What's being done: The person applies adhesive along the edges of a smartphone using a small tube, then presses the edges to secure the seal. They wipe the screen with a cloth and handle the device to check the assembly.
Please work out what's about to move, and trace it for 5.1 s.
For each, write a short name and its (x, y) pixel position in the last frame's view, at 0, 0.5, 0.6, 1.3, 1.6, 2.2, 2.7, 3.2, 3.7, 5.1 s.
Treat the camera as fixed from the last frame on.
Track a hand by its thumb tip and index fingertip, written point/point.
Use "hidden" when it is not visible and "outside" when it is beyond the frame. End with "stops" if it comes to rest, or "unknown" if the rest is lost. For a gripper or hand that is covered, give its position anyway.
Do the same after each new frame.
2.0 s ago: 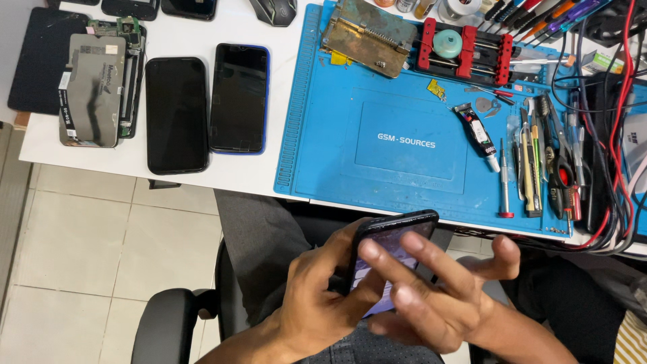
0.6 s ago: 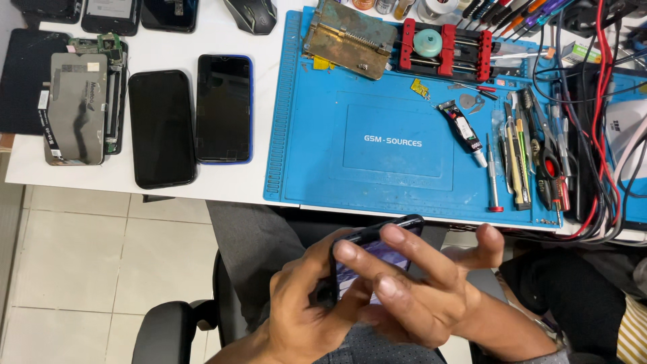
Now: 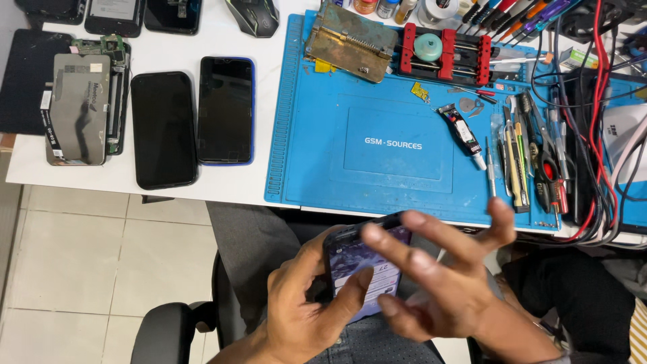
black smartphone with purple lock screen: (368, 271) (353, 284) (353, 284) (338, 261) (332, 229) (325, 185) (321, 180) (332, 163) (350, 168) (350, 168)
left hand: (364, 282)/(347, 239) (353, 289)/(342, 246) (353, 288)/(341, 246) (329, 254)/(321, 224) (323, 219)/(314, 195) (312, 171)/(301, 156) (308, 170)/(294, 152) (356, 164)/(366, 146) (380, 132)/(357, 135) outside
right hand: (391, 307)/(417, 266) (407, 300)/(440, 260) (426, 304)/(457, 259) (441, 302)/(414, 214) (455, 328)/(420, 239) (409, 322)/(428, 271) (350, 358)/(342, 338) (422, 286)/(442, 267) (392, 272)/(393, 260) (360, 264)/(347, 260)

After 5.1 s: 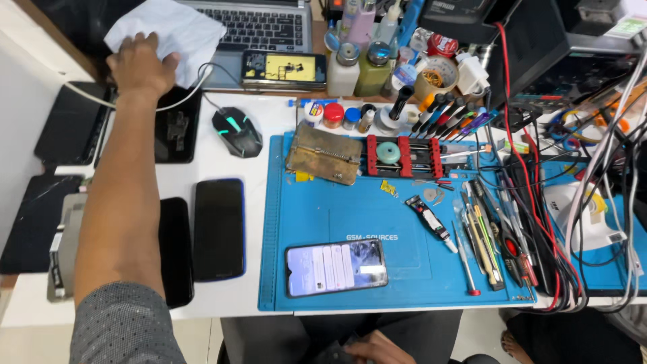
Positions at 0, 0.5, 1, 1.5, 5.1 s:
white tissue cloth: (170, 35) (232, 85) outside hidden hidden
left hand: (184, 54)/(165, 36) (221, 102)/(222, 93) (289, 360)/(302, 349) outside/(291, 362) (271, 304)/(276, 286)
right hand: (353, 362)/(341, 356) (376, 324)/(389, 261) outside (447, 239)/(408, 231) (410, 67)/(403, 70)

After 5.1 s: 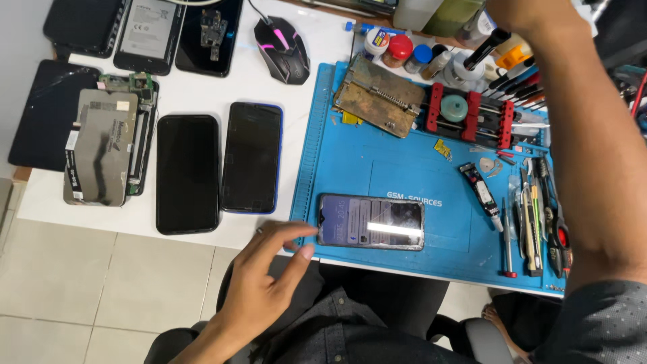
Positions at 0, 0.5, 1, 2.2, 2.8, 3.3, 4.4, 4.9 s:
black smartphone with purple lock screen: (371, 222) (371, 219) (376, 238) (341, 272) (324, 296) (324, 297) (372, 266) (362, 251)
white tissue cloth: hidden hidden hidden hidden outside outside (528, 226) (488, 87)
left hand: (310, 255)/(317, 238) (342, 253)/(336, 191) (385, 284)/(348, 199) (282, 234)/(384, 254) (262, 268)/(362, 265) (271, 266)/(359, 263) (339, 239)/(405, 247) (314, 216)/(388, 213)

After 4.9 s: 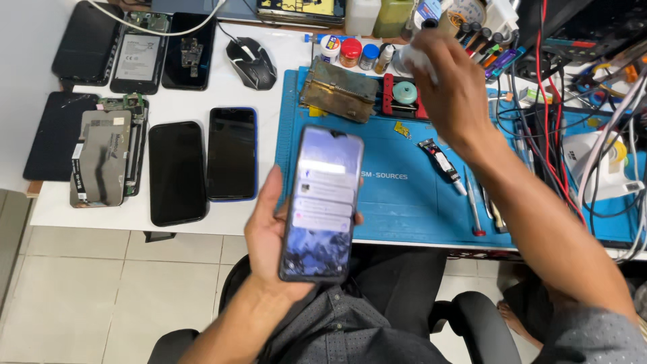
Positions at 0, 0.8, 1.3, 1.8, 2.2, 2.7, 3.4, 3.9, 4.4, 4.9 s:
black smartphone with purple lock screen: (322, 204) (241, 95) (250, 173) (246, 189) (261, 205) (312, 219) (347, 239) (361, 244) (362, 242) (362, 253)
white tissue cloth: (414, 63) hidden hidden hidden (451, 51) (420, 144) (472, 149) (503, 175) (457, 224) (468, 229)
yellow-green pump bottle with metal cap: (395, 18) (395, 18) (399, 34) (403, 56) (408, 81) (401, 160) (409, 157) stops
left hand: (276, 176)/(338, 168) (166, 77)/(242, 41) (193, 164)/(249, 125) (194, 181)/(242, 141) (209, 195)/(258, 157) (266, 205)/(319, 178) (317, 211)/(380, 203) (312, 224)/(400, 243) (327, 223)/(392, 213) (323, 231)/(395, 233)
right hand: (415, 62)/(418, 53) outside unknown

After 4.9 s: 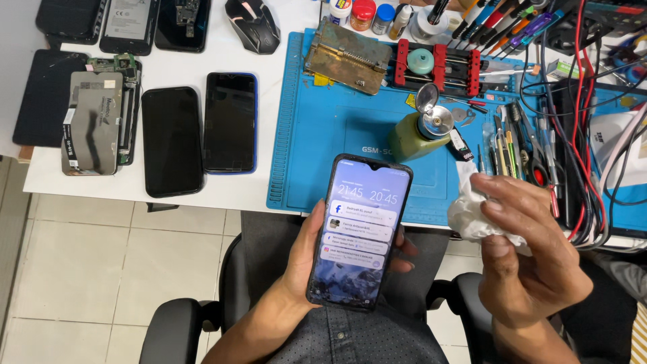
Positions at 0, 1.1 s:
right hand: (498, 244)/(494, 215) (512, 241)/(506, 215)

